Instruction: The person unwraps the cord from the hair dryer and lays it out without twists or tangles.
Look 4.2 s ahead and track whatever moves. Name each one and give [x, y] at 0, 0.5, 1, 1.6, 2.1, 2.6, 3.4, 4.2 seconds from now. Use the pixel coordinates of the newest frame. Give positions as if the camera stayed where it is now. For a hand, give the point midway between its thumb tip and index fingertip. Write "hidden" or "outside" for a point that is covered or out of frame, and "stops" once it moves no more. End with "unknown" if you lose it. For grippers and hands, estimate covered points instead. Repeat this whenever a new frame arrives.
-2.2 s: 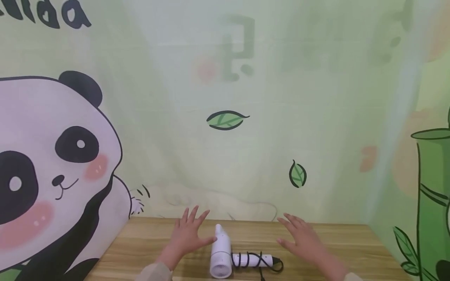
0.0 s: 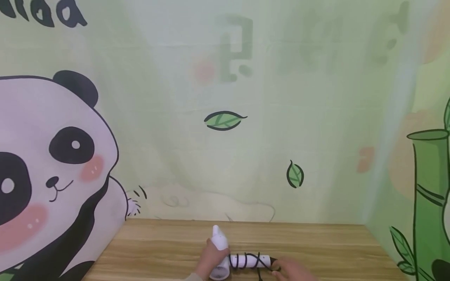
white hair dryer with black cord: [229, 260] [230, 260] [229, 254] [227, 241] [224, 225] [225, 220] [221, 225] [220, 233]
left hand: [217, 237] [219, 238] [218, 233] [216, 218] [211, 203] [211, 198] [208, 201] [205, 209]
right hand: [266, 260] [272, 259] [276, 258] [277, 257] [276, 242] [273, 210] [266, 216] [271, 206]

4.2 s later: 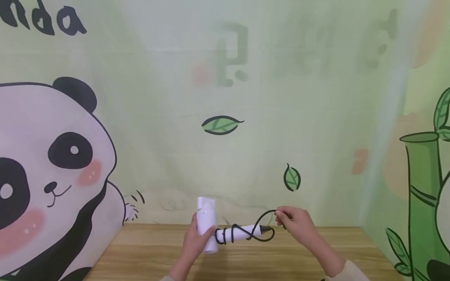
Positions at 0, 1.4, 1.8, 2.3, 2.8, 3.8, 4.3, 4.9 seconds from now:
white hair dryer with black cord: [217, 236] [204, 224] [205, 233] [208, 243] [208, 237] [195, 220] [194, 218] [199, 225]
left hand: [203, 213] [194, 200] [199, 206] [203, 215] [198, 213] [183, 205] [183, 202] [189, 204]
right hand: [268, 208] [272, 259] [280, 237] [284, 207] [284, 202] [298, 256] unknown

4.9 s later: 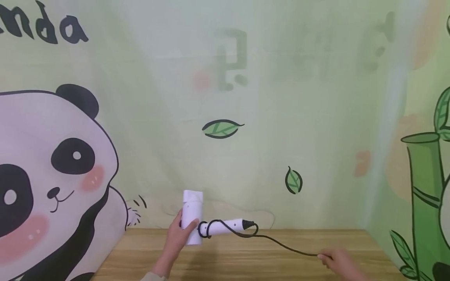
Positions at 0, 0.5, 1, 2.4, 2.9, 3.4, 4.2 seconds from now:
white hair dryer with black cord: [200, 229] [198, 238] [197, 241] [184, 221] [181, 221] [180, 230] [176, 235]
left hand: [190, 208] [191, 212] [190, 214] [169, 207] [168, 205] [172, 208] [170, 211]
right hand: [308, 249] [312, 211] [314, 195] unknown

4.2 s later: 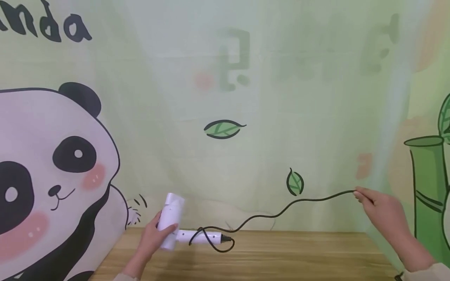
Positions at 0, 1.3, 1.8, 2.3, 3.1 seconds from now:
white hair dryer with black cord: [176, 235] [165, 213] [172, 222] [170, 238] hidden
left hand: [171, 211] [156, 200] [163, 202] [169, 210] unknown

